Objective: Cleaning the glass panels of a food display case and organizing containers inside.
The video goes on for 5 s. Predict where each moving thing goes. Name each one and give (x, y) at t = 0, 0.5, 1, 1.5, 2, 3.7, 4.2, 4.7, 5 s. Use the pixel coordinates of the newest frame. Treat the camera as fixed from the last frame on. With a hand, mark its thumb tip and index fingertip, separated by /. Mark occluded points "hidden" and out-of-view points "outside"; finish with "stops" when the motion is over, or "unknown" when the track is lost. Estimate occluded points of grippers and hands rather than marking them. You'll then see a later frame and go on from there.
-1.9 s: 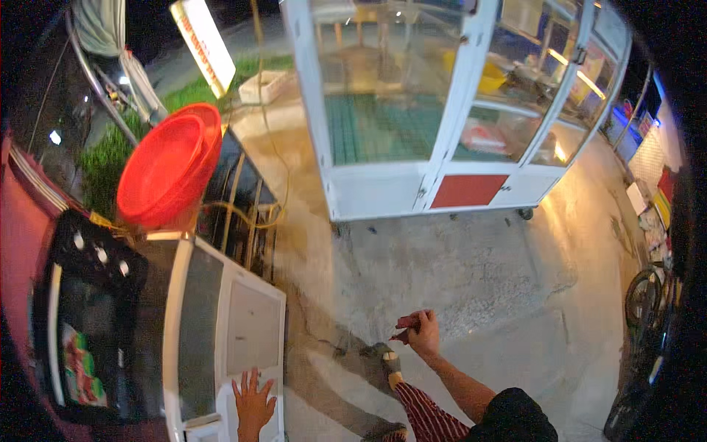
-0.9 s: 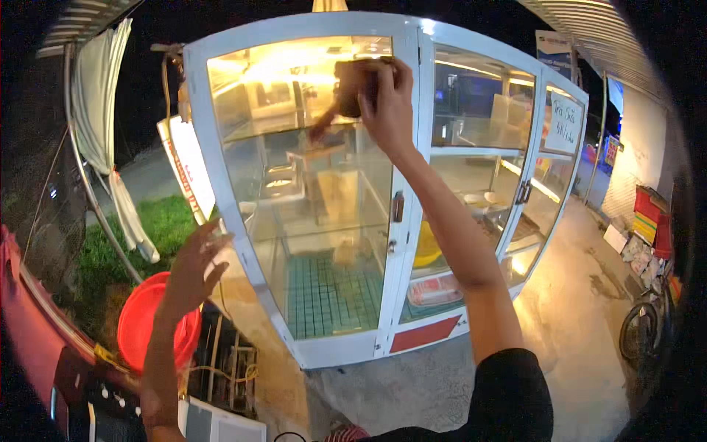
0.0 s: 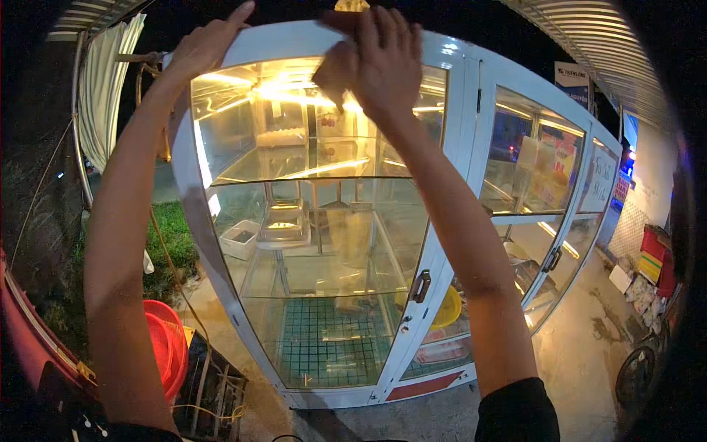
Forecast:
dark red cleaning cloth: (340, 61) (201, 135) (363, 200) (363, 243) (430, 189) (551, 265) (547, 280) (566, 312) (602, 343)
glass door with handwritten paper sign: (579, 227) (579, 227) (579, 227) (579, 227) (579, 227) (578, 244) (573, 242) (584, 234) (619, 260)
plain white-framed glass door: (519, 221) (519, 221) (519, 221) (519, 221) (519, 221) (519, 221) (504, 237) (488, 235) (506, 237)
left hand: (250, 28)/(238, 23) outside/(244, 24) unknown
right hand: (351, 41)/(372, 13) (203, 149)/(198, 111) (353, 212)/(341, 180) (369, 266)/(361, 236) (441, 202)/(433, 179) (563, 239)/(555, 243) (553, 252)/(544, 254) (574, 293)/(572, 285) (616, 321)/(616, 316)

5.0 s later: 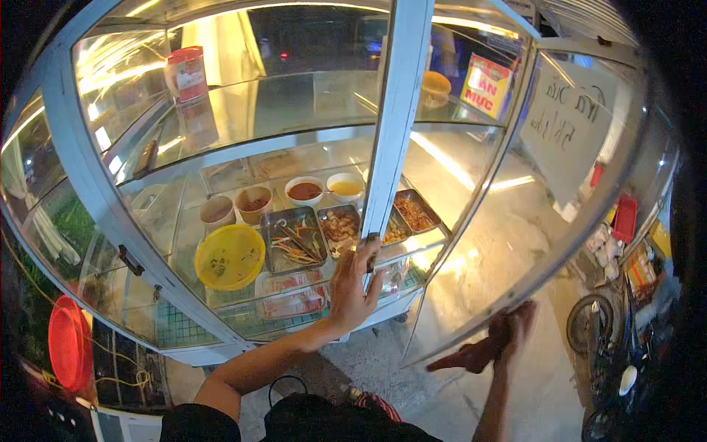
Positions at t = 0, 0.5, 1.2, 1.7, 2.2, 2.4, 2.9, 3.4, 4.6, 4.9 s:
dark red cleaning cloth: (484, 345) (479, 239) (473, 139) (419, 117) (462, 129) (472, 130) (479, 139) (462, 127) (392, 122) (395, 127)
glass door with handwritten paper sign: (541, 204) (546, 116) stops
plain white-framed glass door: (243, 182) (233, 179) (121, 335) (125, 348) (203, 320) stops
round bread bun: (435, 84) (435, 84) (435, 84) (435, 84) (435, 84) (435, 84) (439, 87) (426, 70) (437, 81) (437, 81)
left hand: (384, 272)/(377, 242) (378, 317)/(368, 281) (285, 404)/(241, 410) outside (343, 148)/(358, 127) (412, 86)/(440, 83) (424, 88)/(448, 89) (420, 64)/(423, 55) (411, 59)/(407, 41) (413, 80)/(395, 62)
right hand: (515, 316)/(520, 303) (500, 220)/(513, 208) (452, 106)/(446, 104) (417, 76)/(402, 70) (457, 110)/(449, 105) (463, 108)/(457, 103) (463, 110)/(463, 106) (443, 104)/(445, 101) (385, 97)/(377, 93) (386, 98)/(377, 93)

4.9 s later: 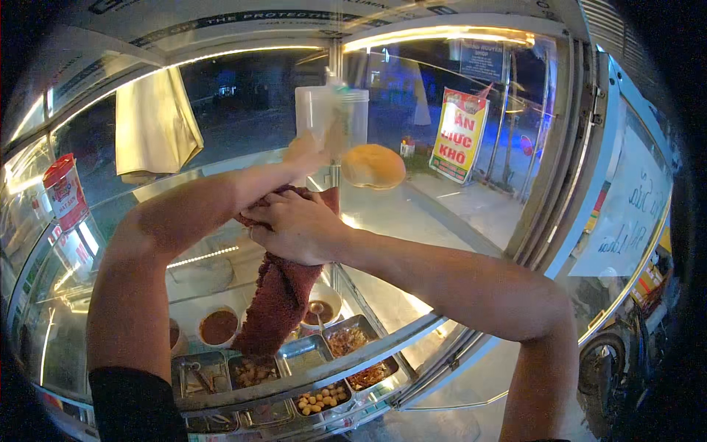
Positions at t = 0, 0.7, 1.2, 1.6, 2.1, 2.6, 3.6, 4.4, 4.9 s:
dark red cleaning cloth: (281, 282) (275, 214) (178, 217) (281, 159) (110, 240) (268, 155) (76, 251) (110, 242) (369, 213)
translucent plastic container: (331, 122) (296, 122) stops
left hand: (336, 155)/(310, 127) (144, 185)/(151, 138) (38, 261)/(28, 227) (41, 262)/(34, 234) (43, 273)/(37, 243) (45, 274)/(39, 242) (43, 262)/(37, 232) (51, 271)/(47, 239) (29, 267)/(12, 223)
right hand: (254, 233)/(249, 214) (272, 187)/(279, 184) (169, 178)/(161, 172) (259, 160)/(253, 165) (103, 209)/(92, 206) (278, 156)/(279, 156) (80, 237)/(84, 237) (102, 248)/(111, 231) (375, 231)/(376, 210)

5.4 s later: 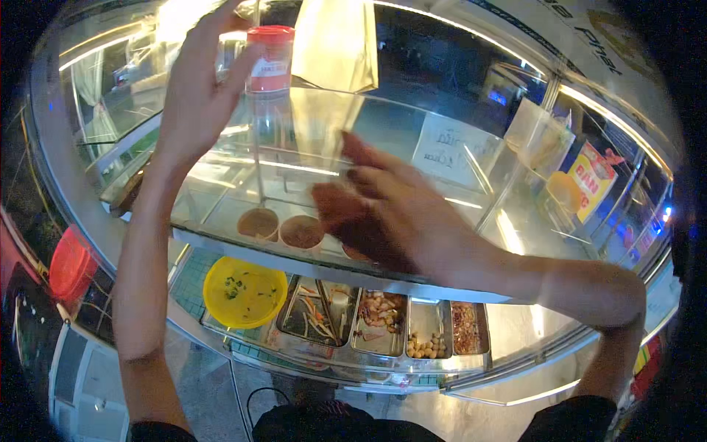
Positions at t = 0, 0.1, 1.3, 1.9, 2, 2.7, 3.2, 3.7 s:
dark red cleaning cloth: (353, 219) (300, 210) (348, 89) (336, 96) (290, 97) (488, 144) (199, 148) (319, 61)
long knife with wooden handle: (130, 190) (130, 190) (130, 190) (184, 122) (177, 123) (158, 72) (92, 78) (73, 85)
left hand: (263, 46)/outside (229, 52)/(220, 8) (153, 148)/(152, 114) (169, 151)/(158, 147) (168, 145)/(155, 140) (150, 113)/(142, 95) (119, 100)/(113, 77) (78, 116)/(79, 94)
right hand: (362, 215)/(365, 172) (314, 199)/(313, 164) (358, 82)/(356, 82) (319, 100)/(312, 100) (299, 104)/(286, 102) (485, 142)/(487, 154) (203, 172)/(191, 165) (327, 58)/(313, 52)

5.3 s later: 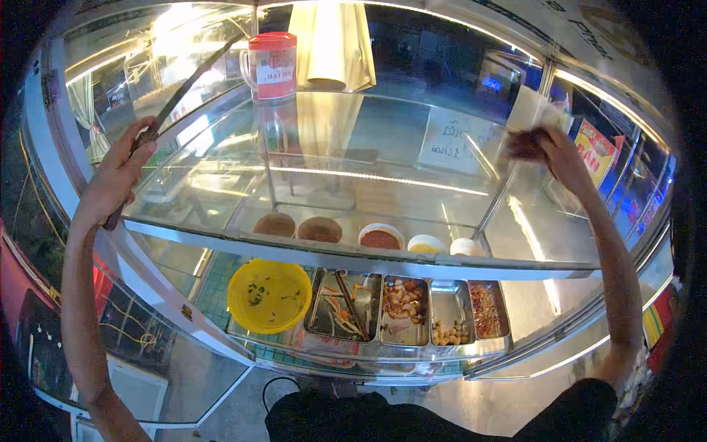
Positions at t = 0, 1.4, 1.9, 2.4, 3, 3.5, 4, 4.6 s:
dark red cleaning cloth: (526, 145) (230, 102) (188, 154) (425, 91) (328, 125) (226, 147) (451, 131) (440, 130)
long knife with wooden handle: (171, 107) (147, 185) (151, 197) (140, 195) (161, 141) (149, 182) (182, 124) hidden
left hand: (145, 145)/(146, 127) (160, 156)/(164, 143) (166, 163)/(167, 186) (132, 201)/(144, 176) (138, 171)/(142, 141) (154, 181)/(159, 155) (174, 154)/(173, 147) (255, 57)/(249, 64)
right hand: (532, 139)/(518, 139) (207, 45)/(195, 61) (225, 151)/(219, 137) (431, 66)/(425, 50) (343, 135)/(353, 136) (220, 145)/(198, 145) (467, 130)/(457, 119) (451, 134)/(442, 110)

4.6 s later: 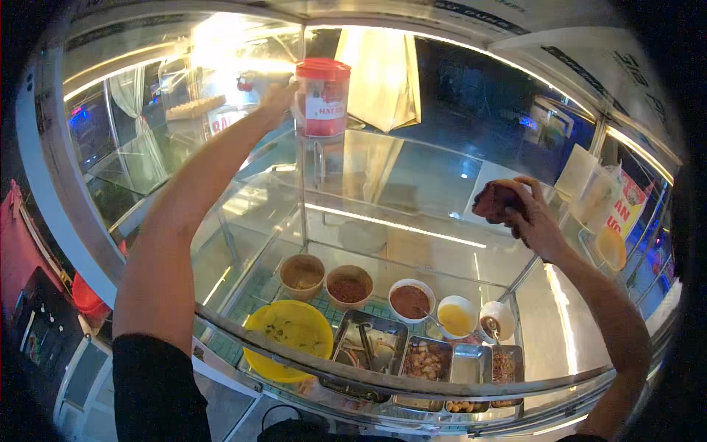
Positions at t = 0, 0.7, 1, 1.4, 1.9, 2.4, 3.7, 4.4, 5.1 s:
dark red cleaning cloth: (497, 201) (462, 160) (346, 132) (332, 156) (491, 179) (462, 179) (500, 266) (454, 230) (454, 230)
plastic pitcher with red lid: (323, 97) (298, 58) (302, 60) (313, 82) (325, 99) (323, 108) stops
left hand: (297, 83)/(290, 89) (272, 25)/(271, 41) (278, 28)/(275, 40) (286, 46)/(290, 55) (294, 73)/(292, 82) (335, 100)/(348, 66) (234, 371)/(225, 352) (322, 372)/(320, 366) (317, 378)/(315, 373)
right hand: (508, 207)/(502, 179) (451, 158)/(456, 159) (337, 132)/(338, 129) (338, 157)/(326, 148) (500, 195)/(502, 183) (472, 201)/(469, 186) (474, 249)/(459, 227) (485, 421)/(488, 413) (469, 398)/(464, 398)

